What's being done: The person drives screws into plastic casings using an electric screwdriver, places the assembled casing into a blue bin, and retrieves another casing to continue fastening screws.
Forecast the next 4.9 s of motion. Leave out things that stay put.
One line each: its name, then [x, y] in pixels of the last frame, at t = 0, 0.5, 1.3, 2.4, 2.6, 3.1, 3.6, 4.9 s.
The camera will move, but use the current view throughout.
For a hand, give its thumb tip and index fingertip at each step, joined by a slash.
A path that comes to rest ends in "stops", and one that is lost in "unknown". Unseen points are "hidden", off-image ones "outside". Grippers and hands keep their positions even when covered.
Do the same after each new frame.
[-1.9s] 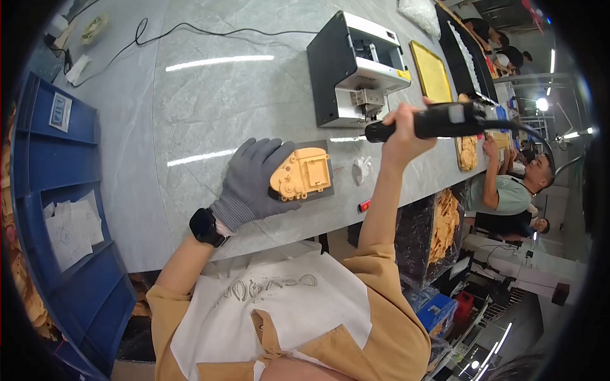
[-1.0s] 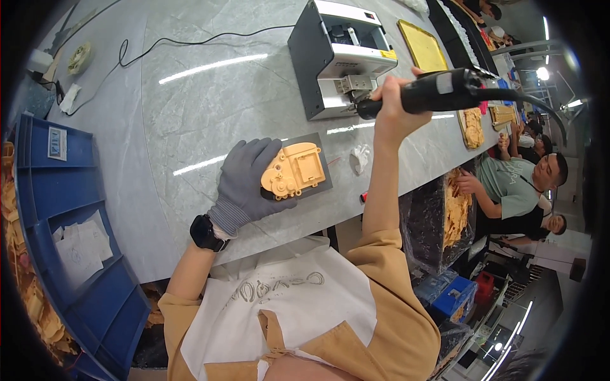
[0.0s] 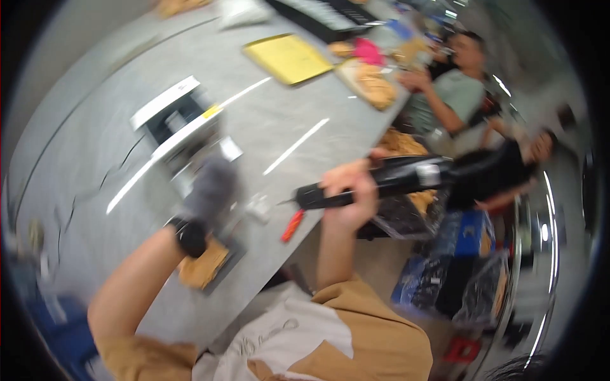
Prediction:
black electric screwdriver: [376, 183] [367, 188] [365, 190] [369, 193] [365, 192] [312, 226] [293, 238] [275, 242]
left hand: [218, 174]/[220, 168] [214, 176]/[210, 172] [219, 180]/[213, 176] [226, 177]/[217, 175] [234, 198]/[231, 195] [265, 304]/[262, 295] [255, 304]/[258, 296] [246, 312]/[245, 296]
right hand: [363, 174]/[373, 147] [337, 184]/[351, 161] [340, 184]/[351, 165] [349, 190]/[357, 166] [359, 187]/[358, 157] [335, 222]/[318, 173] [322, 233]/[295, 192] [296, 240]/[264, 187]

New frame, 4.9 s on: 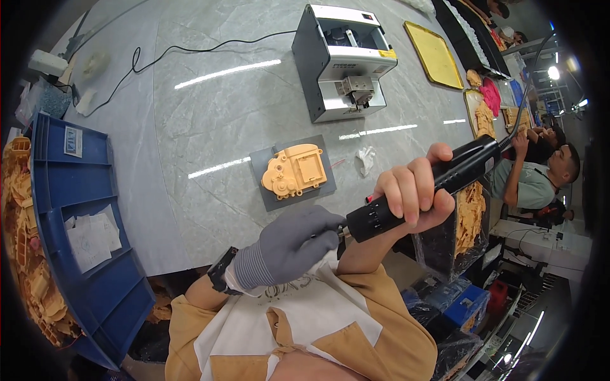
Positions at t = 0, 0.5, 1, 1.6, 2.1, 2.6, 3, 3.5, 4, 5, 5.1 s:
black electric screwdriver: [424, 188] [422, 186] [421, 192] [444, 211] [466, 198] [413, 69] [436, 83] [408, 66] [442, 114] [454, 136] [448, 158]
left hand: [333, 241]/[340, 225] [335, 244]/[327, 234] [329, 240]/[318, 231] [332, 257]/[330, 255] [305, 225]/[298, 193] [266, 221]/[241, 171] [291, 203]/[274, 151] [288, 198]/[274, 152] [293, 202]/[274, 154] [301, 201]/[281, 150] [337, 199]/[336, 154]
right hand: [440, 196]/[449, 141] [439, 193]/[438, 139] [433, 197]/[439, 144] [454, 248]/[467, 155] [466, 213]/[491, 151] [382, 59]/[399, 42] [398, 63]/[422, 45] [377, 57]/[395, 39] [412, 89]/[431, 73] [448, 112]/[458, 83] [469, 149]/[482, 96]

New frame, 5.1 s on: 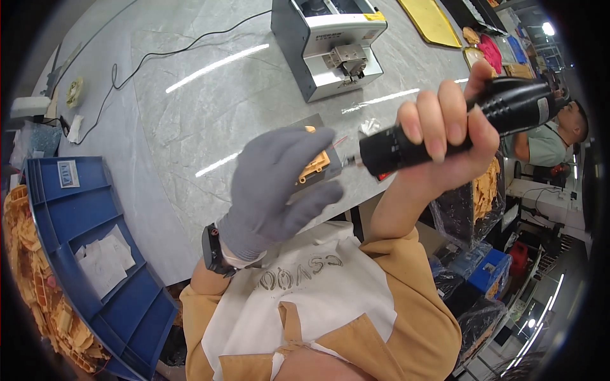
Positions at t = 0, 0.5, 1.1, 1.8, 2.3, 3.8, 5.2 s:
black electric screwdriver: [457, 127] [459, 162] [468, 247] [459, 278] [450, 270] [363, 109] [323, 94]
left hand: [336, 187]/[328, 137] [338, 216]/[336, 211] [310, 176]/[348, 192] [303, 183]/[341, 187] [306, 188]/[341, 179] [307, 180]/[274, 136] [307, 179]/[275, 137]
right hand: [480, 115]/[486, 50] [454, 171]/[464, 98] [494, 281]/[537, 226] [470, 320]/[525, 277] [460, 313]/[525, 268] [298, 110]/[322, 54] [272, 106]/[286, 71]

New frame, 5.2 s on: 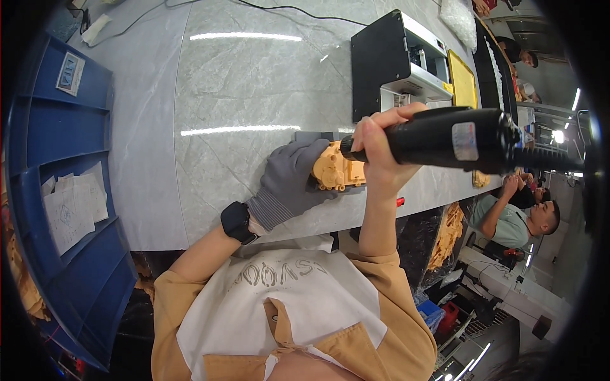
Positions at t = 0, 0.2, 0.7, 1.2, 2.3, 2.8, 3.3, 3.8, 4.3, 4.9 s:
black electric screwdriver: [419, 140] [429, 139] [455, 137] [481, 151] [494, 147] [421, 122] [425, 133] [409, 124] [444, 165] [459, 239]
orange plastic casing: [340, 167] [340, 167] [340, 167] [340, 167] [340, 167] [340, 167] [340, 167] [340, 167] [339, 160] [329, 208]
gray fixture with flat base: [331, 164] [331, 164] [331, 164] [331, 164] [331, 164] [331, 164] [331, 164] [331, 164] [333, 160] [318, 182]
left hand: [331, 190]/[328, 141] [332, 188]/[329, 139] [445, 181]/[482, 93] [480, 159]/[515, 130] [484, 176]/[499, 116] [317, 120]/[315, 98] [320, 154]/[316, 140] [325, 161]/[326, 140] [334, 163]/[315, 124] [306, 219]/[303, 210]
right hand: [367, 121]/[400, 103] [391, 117]/[421, 87] [387, 123]/[432, 86] [392, 122]/[435, 90] [370, 138]/[410, 106] [357, 112]/[399, 79] [366, 116]/[407, 99] [362, 117]/[389, 84] [414, 136]/[448, 116] [486, 243]/[493, 216]

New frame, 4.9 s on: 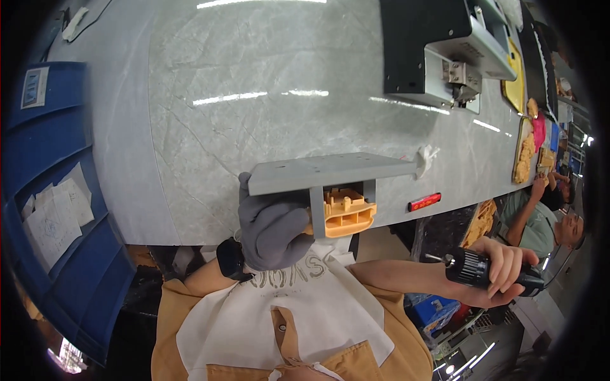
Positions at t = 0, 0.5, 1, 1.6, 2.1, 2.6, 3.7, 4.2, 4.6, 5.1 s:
black electric screwdriver: [496, 273] [505, 251] [499, 241] [495, 243] [485, 266] [479, 274] [550, 126] [484, 289] [482, 261] [486, 289]
orange plastic casing: [343, 213] [333, 162] [367, 152] stops
gray fixture with flat base: [332, 175] [337, 156] [357, 146] stops
left hand: [313, 223]/[307, 216] [333, 167]/[292, 110] [382, 272]/[402, 210] [407, 276]/[390, 256] [392, 279]/[377, 268] [383, 300]/[372, 281] [335, 181]/[353, 113] [343, 176]/[360, 108] [350, 177]/[361, 109] [368, 219]/[372, 199]
right hand: [523, 289]/[539, 255] [527, 296]/[554, 228] [533, 260]/[551, 195] [492, 291]/[543, 222] [460, 308]/[525, 271] [463, 320]/[515, 294] [537, 85]/[561, 83] [474, 268]/[545, 246] [466, 237]/[529, 222] [486, 314]/[548, 280]

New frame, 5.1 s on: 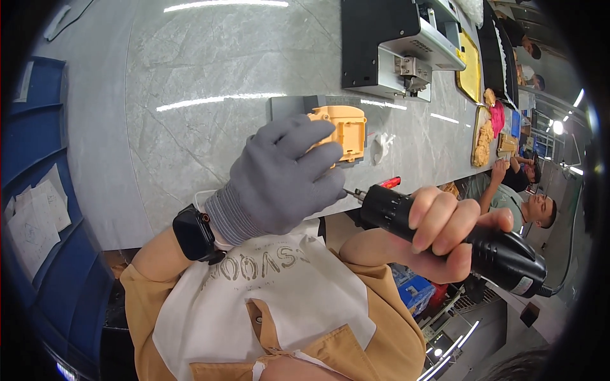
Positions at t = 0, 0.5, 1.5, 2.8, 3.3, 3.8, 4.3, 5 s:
black electric screwdriver: [455, 233] [457, 241] [452, 212] [472, 242] [466, 270] [482, 257] [476, 238] [497, 92]
left hand: [335, 194]/[336, 173] [333, 218]/[340, 201] unknown
right hand: [461, 258]/[512, 215] [480, 268]/[514, 226] [430, 194]/[489, 170] [502, 276]/[524, 250] [472, 300]/[499, 278] [489, 277]/[508, 259] [482, 246]/[506, 224] [472, 62]/[493, 56]

